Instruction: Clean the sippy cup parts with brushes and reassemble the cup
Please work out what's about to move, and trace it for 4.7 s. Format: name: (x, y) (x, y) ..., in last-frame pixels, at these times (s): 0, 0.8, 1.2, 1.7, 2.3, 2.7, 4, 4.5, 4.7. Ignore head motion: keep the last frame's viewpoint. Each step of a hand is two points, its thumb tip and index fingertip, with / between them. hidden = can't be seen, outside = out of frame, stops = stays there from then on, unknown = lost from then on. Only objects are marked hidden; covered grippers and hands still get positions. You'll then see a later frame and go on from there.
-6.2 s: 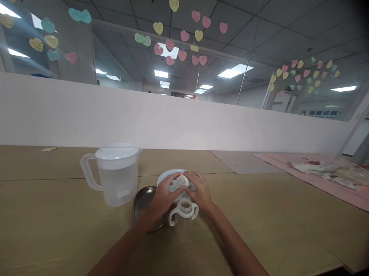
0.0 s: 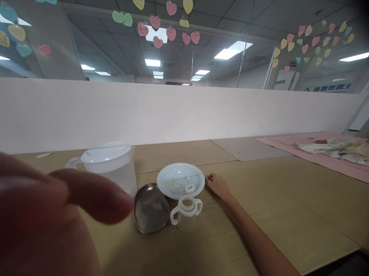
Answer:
yellow sponge brush with green handle: hidden (208, 158) (202, 160) (195, 165) (191, 172) (194, 171) (189, 172) (191, 169) (191, 169)
clear plastic cup cap: (179, 186) (179, 186) (181, 181) (170, 147) (178, 165) (182, 165) (177, 165) (174, 164) hidden
right hand: (207, 179)/(207, 182) (214, 172)/(211, 168) (208, 176)/(205, 167) (205, 179)/(201, 176) (202, 182)/(200, 175) (204, 183)/(200, 177) (205, 181)/(201, 179) (206, 178)/(204, 178) (208, 176)/(206, 177)

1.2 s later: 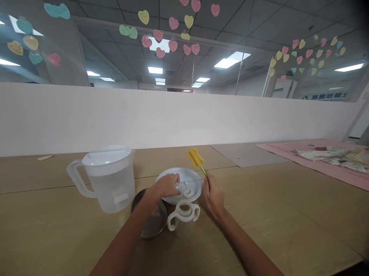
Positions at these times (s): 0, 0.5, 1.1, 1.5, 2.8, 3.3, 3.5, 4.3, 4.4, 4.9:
yellow sponge brush with green handle: (201, 165) (193, 170) (189, 177) (193, 176) (188, 177) (189, 174) (190, 174) (192, 172) stops
clear plastic cup cap: (179, 186) (169, 152) (177, 169) (180, 169) (176, 170) (172, 169) hidden hidden hidden hidden
left hand: (178, 193)/(179, 185) (171, 154)/(166, 146) (182, 165)/(175, 173) (186, 177)/(186, 167) (177, 172)/(180, 165) (175, 173)/(175, 164) (170, 180)/(171, 172) (181, 197)/(183, 187) (182, 196)/(182, 191) (186, 186)/(182, 187)
right hand: (207, 181)/(204, 172) (203, 184)/(200, 181) (201, 187)/(198, 181) (202, 188)/(198, 182) (203, 186)/(199, 184) (205, 183)/(202, 184) (206, 181)/(204, 183) stops

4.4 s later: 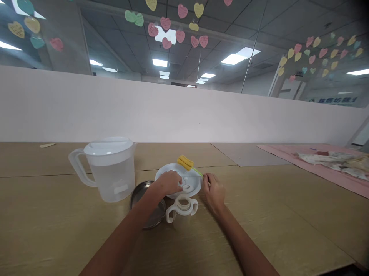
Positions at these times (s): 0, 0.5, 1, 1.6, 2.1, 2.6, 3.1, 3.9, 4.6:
yellow sponge brush with green handle: (192, 167) (193, 167) (197, 165) (195, 165) (196, 165) (185, 173) (186, 174) (185, 177) (188, 174)
straw with white weighted ball: hidden (183, 182) (180, 166) (179, 164) (177, 159) (150, 172) (149, 192) (137, 201) (137, 201)
left hand: (181, 190)/(181, 186) (185, 181)/(181, 182) (183, 154)/(183, 158) (182, 159)/(183, 157) (178, 152)/(183, 155) (151, 160)/(154, 163) (148, 187)/(149, 190) (173, 192)/(175, 189) (175, 195)/(177, 186)
right hand: (206, 176)/(203, 178) (207, 176)/(204, 177) (209, 178)/(205, 176) (205, 179)/(202, 177) (206, 179)/(201, 177) (199, 183)/(197, 183) (201, 183)/(198, 183) (199, 185)/(197, 185) (200, 178)/(201, 182)

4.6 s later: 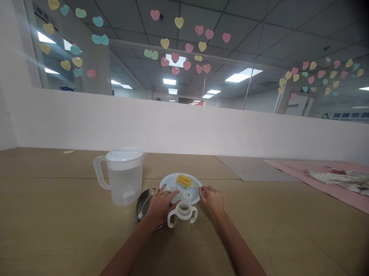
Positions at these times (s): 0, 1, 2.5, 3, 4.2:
yellow sponge brush with green handle: (190, 183) (184, 190) (191, 185) (191, 184) (192, 181)
clear silicone spout: (174, 192) (170, 187) (156, 192) hidden hidden
left hand: (178, 201)/(180, 194) (174, 192)/(174, 183) (160, 189)/(159, 192) (158, 187)/(155, 199) (171, 188)/(175, 188)
right hand: (201, 187)/(202, 191) (195, 193)/(200, 196) (203, 191)/(207, 196) (203, 190)/(207, 196) (204, 188)/(206, 194)

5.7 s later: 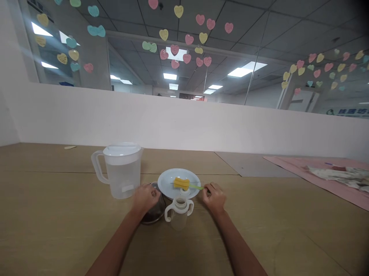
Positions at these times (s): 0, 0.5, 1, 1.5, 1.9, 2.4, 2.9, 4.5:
yellow sponge brush with green handle: (188, 186) (192, 181) (191, 186) (187, 187) (194, 181) (199, 179) (196, 182) (190, 183)
white screw ring collar: (184, 191) (184, 191) (184, 191) (184, 191) (184, 191) (184, 191) (184, 191) (168, 183)
left hand: (155, 191)/(153, 198) (160, 194)/(156, 197) (162, 189)/(159, 195) (164, 188)/(160, 194) (164, 188)/(160, 194) (163, 187)/(161, 193) (164, 188)/(162, 191) (170, 188)/(167, 185)
right hand: (206, 189)/(204, 190) (211, 186)/(205, 183) (209, 185)/(205, 182) (204, 179)/(202, 176) (208, 179)/(214, 174) (213, 178)/(217, 177) (209, 180)/(213, 178) (209, 176)/(204, 182)

